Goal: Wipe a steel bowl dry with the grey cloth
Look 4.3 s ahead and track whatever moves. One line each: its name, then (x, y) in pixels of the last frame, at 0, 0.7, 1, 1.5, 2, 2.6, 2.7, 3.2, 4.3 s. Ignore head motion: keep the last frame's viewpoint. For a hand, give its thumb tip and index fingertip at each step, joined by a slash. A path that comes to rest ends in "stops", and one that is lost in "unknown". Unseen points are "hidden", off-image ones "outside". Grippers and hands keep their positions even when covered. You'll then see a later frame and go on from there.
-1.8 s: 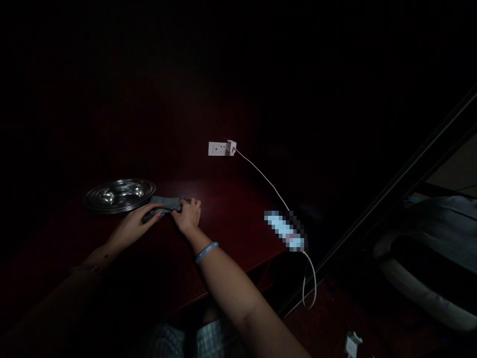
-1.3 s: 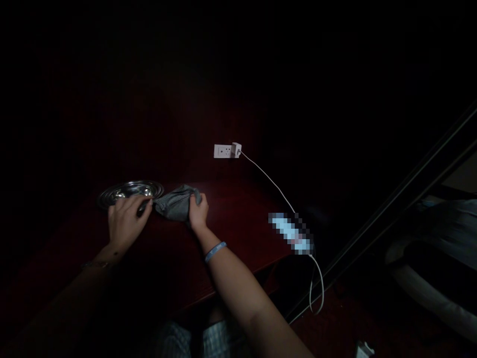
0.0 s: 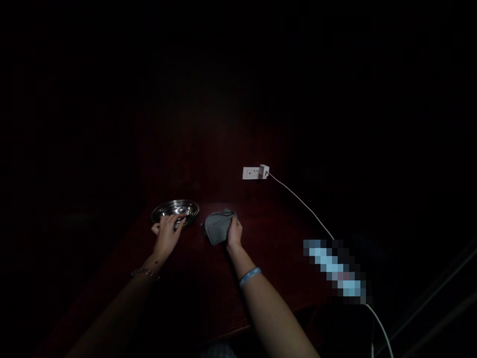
grey cloth: (218, 227) (218, 229) (213, 232) (208, 235) (208, 236) (209, 234) (221, 228) (229, 206) (232, 209)
round steel bowl: (175, 212) (175, 212) (175, 212) (175, 212) (179, 214) (187, 204) (203, 211) (211, 221) (213, 224)
left hand: (184, 219)/(186, 216) (184, 218)/(185, 215) (181, 217)/(184, 214) (181, 217)/(182, 214) (181, 216)/(181, 212) (192, 222)/(194, 218) (203, 230)/(208, 226) (212, 236)/(215, 237) (207, 229)/(207, 220)
right hand: (233, 216)/(228, 215) (231, 216)/(226, 216) (226, 216)/(222, 216) (220, 218)/(215, 220) (219, 219)/(215, 221) (223, 217)/(218, 219) (234, 213)/(228, 212) (229, 210)/(228, 206) (230, 212)/(230, 210)

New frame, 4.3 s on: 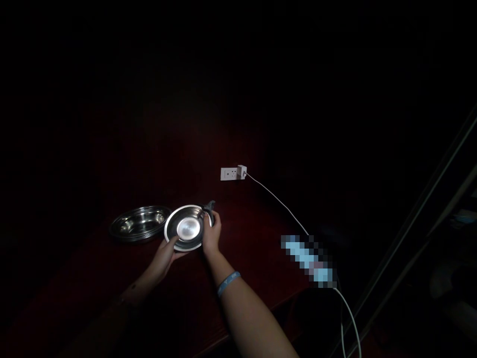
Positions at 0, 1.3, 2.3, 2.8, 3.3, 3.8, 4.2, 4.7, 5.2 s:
grey cloth: (209, 210) (194, 220) (198, 225) (198, 226) (199, 224) (198, 225) (201, 230) (205, 233) (203, 237)
left hand: (181, 235)/(182, 225) (175, 235)/(175, 222) (173, 227)/(174, 218) (188, 236)/(187, 224) (181, 238)/(181, 230) (178, 236)/(181, 228) (181, 235)/(181, 230) (182, 232)/(181, 228) (181, 231)/(178, 222)
right hand: (207, 213)/(207, 211) (189, 224)/(199, 208) (189, 224)/(190, 226) (193, 222)/(192, 222) (194, 223)/(193, 223) (194, 223)/(193, 223) (196, 227)/(194, 231) (197, 228)/(196, 233) (196, 230)/(194, 234)

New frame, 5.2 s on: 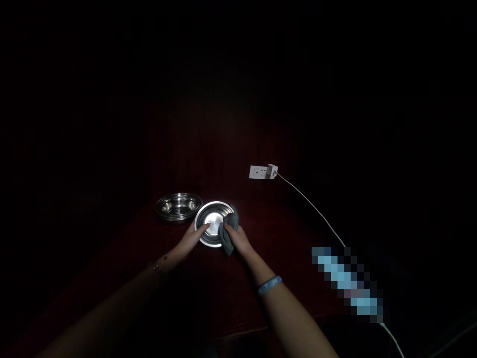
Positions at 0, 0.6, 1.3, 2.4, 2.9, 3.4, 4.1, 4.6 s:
grey cloth: (229, 231) (230, 229) (233, 224) (237, 222) (240, 220) (239, 220) stops
round steel bowl: (215, 224) (218, 219) (220, 220) (225, 216) (224, 216) stops
left hand: (210, 220)/(208, 212) (217, 224)/(215, 214) (214, 228)/(215, 219) (222, 230)/(215, 211) (215, 225)/(215, 211) (214, 220)/(210, 207) (217, 228)/(217, 214) (214, 226)/(215, 215)
right hand: (223, 223)/(220, 226) (221, 222)/(217, 225) (225, 220)/(225, 222) (231, 217)/(231, 217) (233, 217)/(232, 216) (233, 218)/(231, 219) (229, 219)/(229, 221) (230, 220)/(229, 222)

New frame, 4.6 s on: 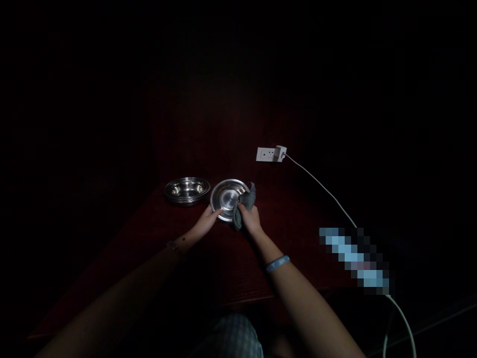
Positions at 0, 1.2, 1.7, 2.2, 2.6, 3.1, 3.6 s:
right hand: (238, 202)/(237, 204) (235, 198)/(236, 201) (233, 199)/(233, 199) (229, 202)/(228, 197) stops

